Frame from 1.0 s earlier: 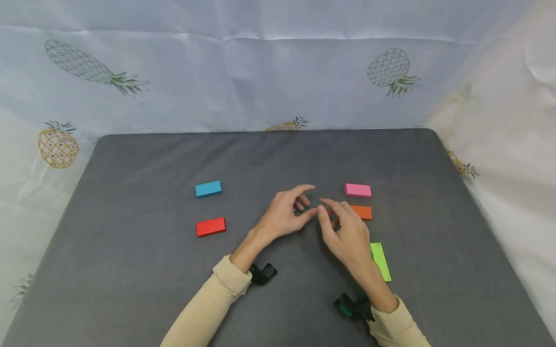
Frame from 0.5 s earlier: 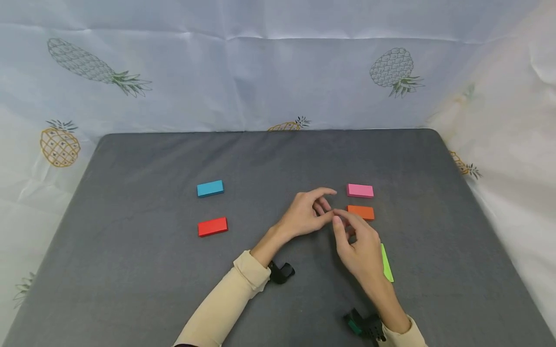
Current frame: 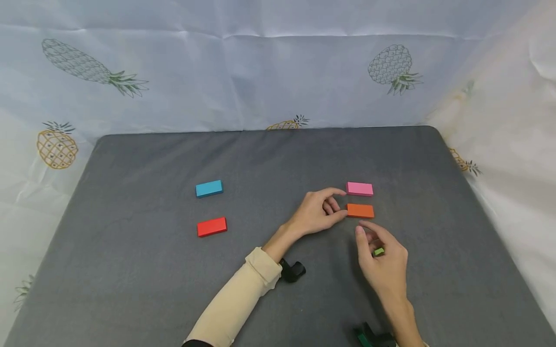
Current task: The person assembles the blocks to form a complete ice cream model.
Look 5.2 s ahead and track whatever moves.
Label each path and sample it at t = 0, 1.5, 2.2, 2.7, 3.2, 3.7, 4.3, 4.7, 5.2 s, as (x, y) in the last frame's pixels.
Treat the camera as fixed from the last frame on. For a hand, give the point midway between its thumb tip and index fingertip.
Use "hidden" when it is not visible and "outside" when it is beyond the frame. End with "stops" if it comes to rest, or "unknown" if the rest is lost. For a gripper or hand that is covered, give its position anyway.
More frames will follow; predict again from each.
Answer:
orange block: (361, 210) (361, 210) (361, 210) (361, 210) (360, 210) (359, 210) (352, 211) (345, 211) (333, 211)
lime green block: (379, 253) (379, 253) (381, 259) (382, 258) (381, 257) (380, 258) (376, 257) (370, 252) (361, 251)
left hand: (348, 205) (354, 208) (355, 211) (357, 212) (356, 211) (357, 212) (349, 215) (343, 214) (331, 215)
right hand: (360, 229) (386, 255) (381, 258) (382, 259) (382, 259) (381, 259) (377, 258) (371, 255) (360, 254)

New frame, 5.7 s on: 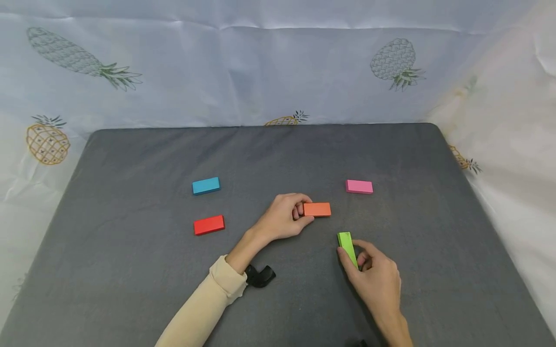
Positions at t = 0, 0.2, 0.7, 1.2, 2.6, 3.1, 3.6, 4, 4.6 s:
orange block: (317, 209) (312, 210) (307, 210) stops
lime green block: (347, 250) (345, 249) (335, 247) (326, 245) (313, 241) (313, 239) (313, 238) (312, 238) (310, 234)
left hand: (314, 214) (309, 215) (303, 214) stops
right hand: (346, 251) (342, 251) (332, 248) (324, 247) (311, 242) (310, 240) (309, 239) (309, 236) (308, 234)

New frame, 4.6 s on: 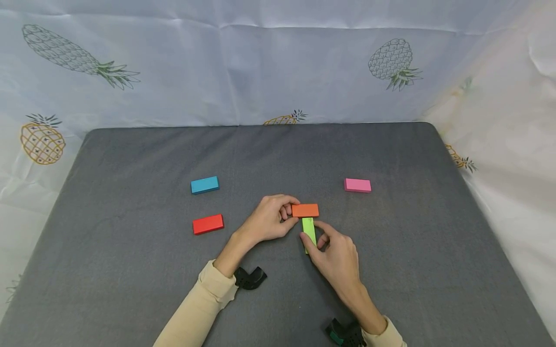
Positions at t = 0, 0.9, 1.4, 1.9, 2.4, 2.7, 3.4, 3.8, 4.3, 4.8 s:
right hand: (307, 233) (306, 231) (306, 231) (307, 231) (317, 227) (326, 221) (347, 207) (350, 205) (358, 198) (363, 195)

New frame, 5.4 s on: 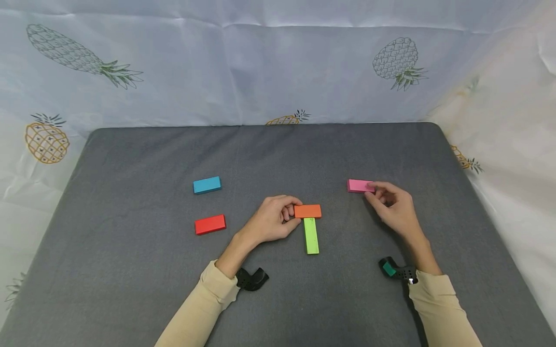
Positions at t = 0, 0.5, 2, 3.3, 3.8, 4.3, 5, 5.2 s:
pink block: (361, 186) (361, 186) (360, 186) (359, 187) (355, 188) (348, 188) (341, 189) (340, 189)
right hand: (370, 193) (370, 190) (365, 189) (364, 191) (360, 192) (353, 192) (346, 192) (344, 192)

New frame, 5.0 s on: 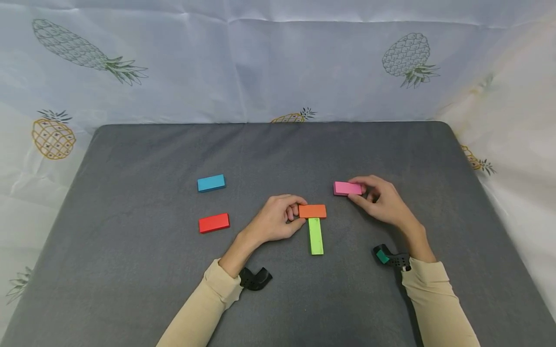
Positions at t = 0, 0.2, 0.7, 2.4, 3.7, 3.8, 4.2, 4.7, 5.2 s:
pink block: (347, 189) (346, 189) (341, 189) (320, 193) (318, 194) (318, 194) (317, 195) stops
right hand: (353, 192) (350, 192) (347, 192) (323, 196) (324, 196) (323, 197) (322, 197) stops

